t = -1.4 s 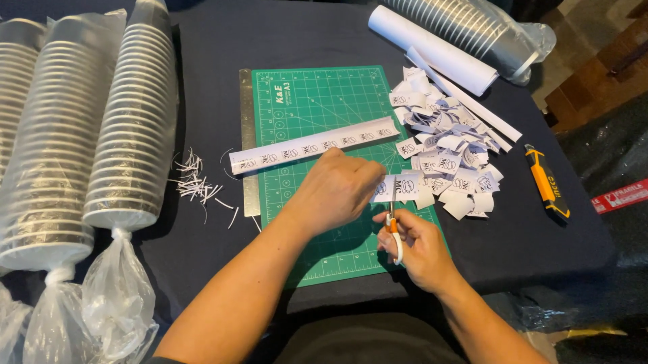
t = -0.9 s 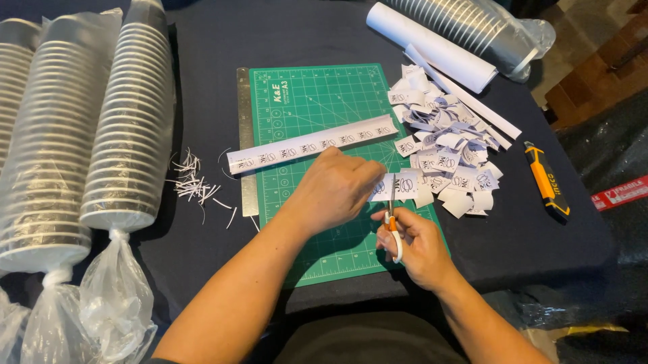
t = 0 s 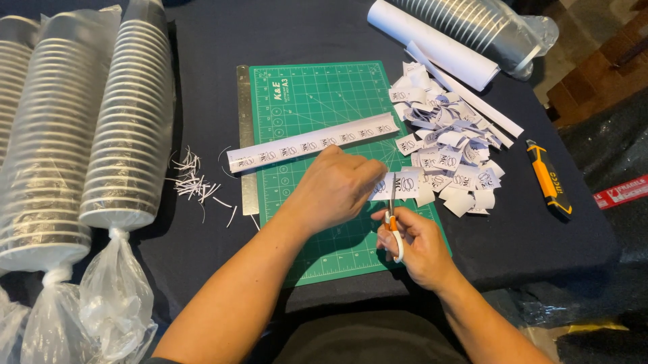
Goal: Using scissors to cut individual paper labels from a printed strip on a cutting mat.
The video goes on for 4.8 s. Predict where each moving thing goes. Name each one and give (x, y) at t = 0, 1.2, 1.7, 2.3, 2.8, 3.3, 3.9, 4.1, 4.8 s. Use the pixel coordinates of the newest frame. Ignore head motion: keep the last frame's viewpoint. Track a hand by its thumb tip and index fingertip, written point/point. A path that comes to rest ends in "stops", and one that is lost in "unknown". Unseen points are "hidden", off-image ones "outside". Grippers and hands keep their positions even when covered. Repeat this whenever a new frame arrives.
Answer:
orange and white scissors: (393, 221) (391, 219) (389, 220) (428, 191) (416, 219) (396, 221) stops
right hand: (378, 234)/(374, 221) (377, 233)/(375, 222) (375, 233)/(375, 223) (399, 201)/(408, 184) (400, 233)/(395, 216) (383, 234)/(380, 220) stops

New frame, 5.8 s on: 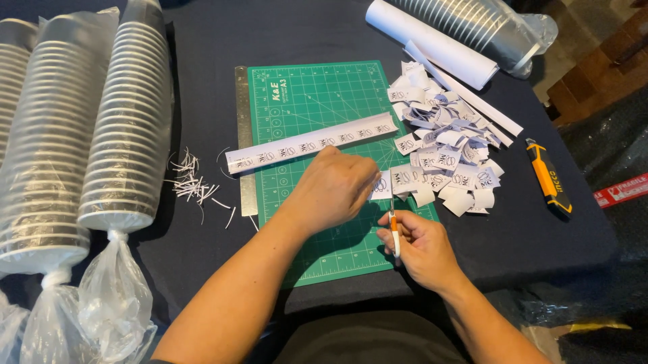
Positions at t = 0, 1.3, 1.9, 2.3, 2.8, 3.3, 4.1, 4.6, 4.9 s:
orange and white scissors: (393, 221) (397, 209) (397, 212) (396, 211) (394, 211) (394, 213) (406, 206) (481, 215) (488, 217)
short printed label strip: (381, 185) (387, 176) (387, 174) (386, 174) (385, 174) (385, 175) (377, 174) (416, 169) hidden
left hand: (372, 176)/(364, 187) (384, 174)/(385, 179) (382, 171)/(381, 176) (382, 171)/(381, 176) (382, 171)/(380, 176) (381, 171)/(379, 177) (372, 176)/(370, 182) (413, 189)/(403, 166) (444, 161)/(428, 143)
right hand: (380, 233)/(380, 223) (380, 221)/(377, 212) (382, 223)/(377, 210) (382, 225)/(378, 209) (378, 225)/(379, 212) (379, 223)/(381, 214) (392, 215)/(389, 210) (460, 222)/(458, 212) (470, 223)/(463, 214)

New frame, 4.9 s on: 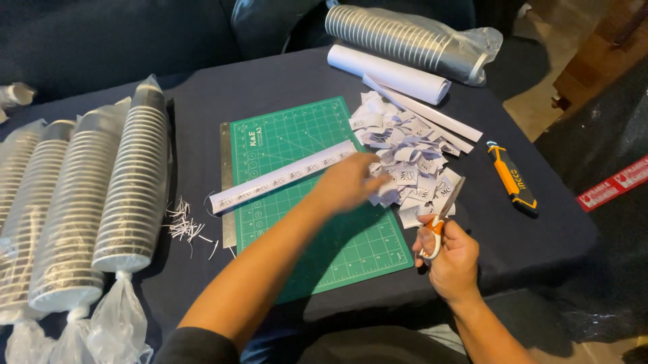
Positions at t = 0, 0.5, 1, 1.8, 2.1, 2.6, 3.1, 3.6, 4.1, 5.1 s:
orange and white scissors: (439, 221) (432, 224) (431, 223) (431, 223) (424, 218) (411, 218) (386, 236) (352, 227) stops
long printed label strip: (283, 177) (284, 176) (286, 184) (278, 174) (274, 170) (273, 192) (270, 193) (271, 203) stops
left hand: (392, 175)/(383, 160) (315, 166)/(302, 164) (324, 189)/(314, 170) (304, 164)/(297, 166) (305, 151)/(301, 143) (307, 182)/(311, 178) (316, 172)/(306, 181) (320, 193)/(316, 195) (321, 191)/(327, 189) (321, 191)/(325, 191)
right hand: (422, 229)/(419, 221) (414, 231)/(413, 221) (415, 231)/(413, 221) (415, 230)/(413, 221) (407, 228)/(405, 213) (397, 235)/(400, 210) (376, 254)/(372, 234) (339, 242)/(338, 229) stops

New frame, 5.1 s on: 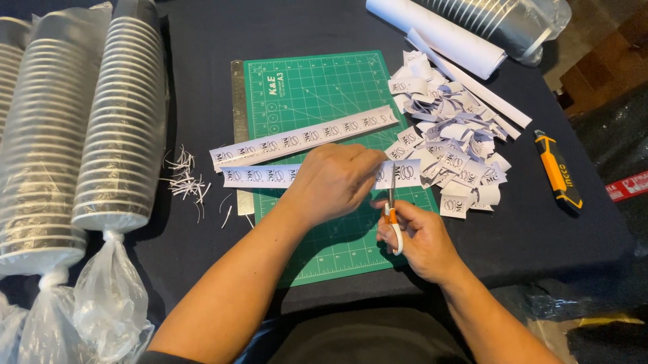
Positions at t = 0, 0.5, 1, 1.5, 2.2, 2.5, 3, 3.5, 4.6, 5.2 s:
orange and white scissors: (393, 212) (392, 212) (390, 213) (391, 213) (447, 173) (423, 200) (393, 211) stops
long printed label strip: (322, 176) (322, 175) (321, 175) (308, 175) (329, 178) (328, 171) (331, 174) (331, 174) (332, 174) (318, 175)
left hand: (376, 167)/(379, 166) (375, 164)/(380, 164) (376, 164)/(380, 165) (377, 165)/(379, 166) (379, 173)/(372, 173) (370, 161)/(362, 166) (378, 168)/(369, 171) stops
right hand: (377, 227)/(372, 212) (376, 227)/(373, 211) (376, 227)/(375, 213) (377, 226)/(377, 215) (415, 181)/(427, 167) (407, 212)/(401, 199) (379, 226)/(375, 208) (379, 224)/(373, 211) (375, 226)/(374, 213) (377, 227)/(377, 216)

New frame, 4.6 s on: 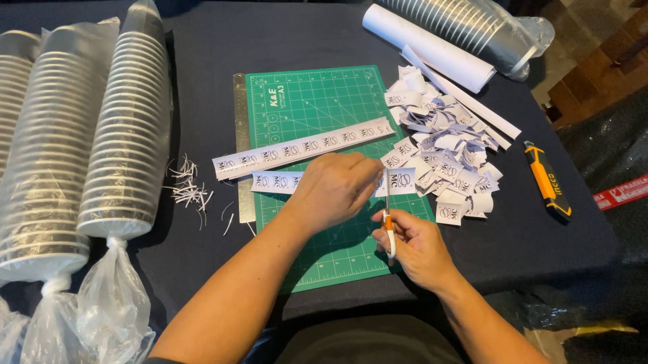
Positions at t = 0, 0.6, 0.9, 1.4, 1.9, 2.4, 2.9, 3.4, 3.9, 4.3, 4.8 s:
orange and white scissors: (388, 219) (389, 221) (419, 197) (430, 194) (391, 217) (390, 218) (389, 218) (387, 218) (388, 219) (387, 220) (427, 190)
long printed label strip: (332, 182) (319, 183) (321, 184) (339, 178) (345, 182) (347, 182) (347, 182) (345, 181) (345, 181) (332, 182) (341, 191)
left hand: (378, 175)/(372, 178) (379, 175)/(372, 179) (380, 181)/(374, 185) (371, 173)/(365, 175) (376, 177)/(371, 180) (375, 177)/(370, 183) (374, 176)/(370, 181) (375, 175)/(371, 179) (374, 173)/(370, 180) (374, 173)/(369, 183) (385, 189)/(380, 190)
right hand: (373, 233)/(373, 220) (375, 234)/(375, 223) (396, 206)/(397, 193) (408, 205)/(410, 194) (376, 230)/(373, 215) (374, 231)/(371, 220) (375, 231)/(370, 218) (373, 231)/(371, 218) (372, 231)/(372, 220) (372, 231)/(372, 220) (399, 197)/(409, 181)

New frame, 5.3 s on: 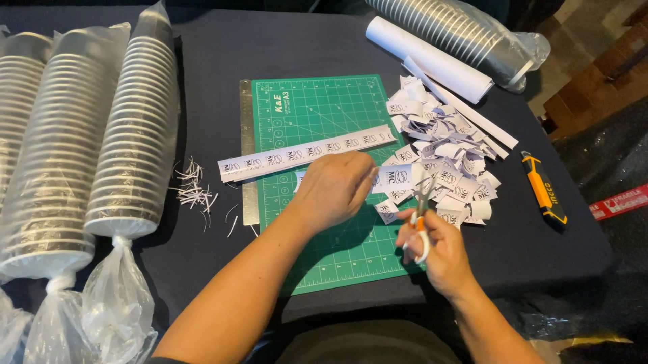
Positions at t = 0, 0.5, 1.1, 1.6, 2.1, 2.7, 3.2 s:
orange and white scissors: (420, 220) (393, 224) (393, 224) (393, 224) (391, 223) (391, 223) (442, 189)
long printed label strip: (353, 181) (360, 186) (360, 186) (361, 186) (360, 186) (351, 186) (391, 191)
left hand: (374, 174)/(365, 181) (383, 179)/(369, 189) (382, 178)/(369, 189) (382, 178)/(370, 189) (382, 177)/(370, 189) (382, 176)/(371, 188) (386, 185)/(376, 188)
right hand: (405, 235)/(399, 217) (378, 235)/(374, 220) (377, 235)/(373, 223) (377, 236)/(374, 224) (374, 235)/(374, 223) (374, 234)/(376, 226) (413, 196)/(424, 181)

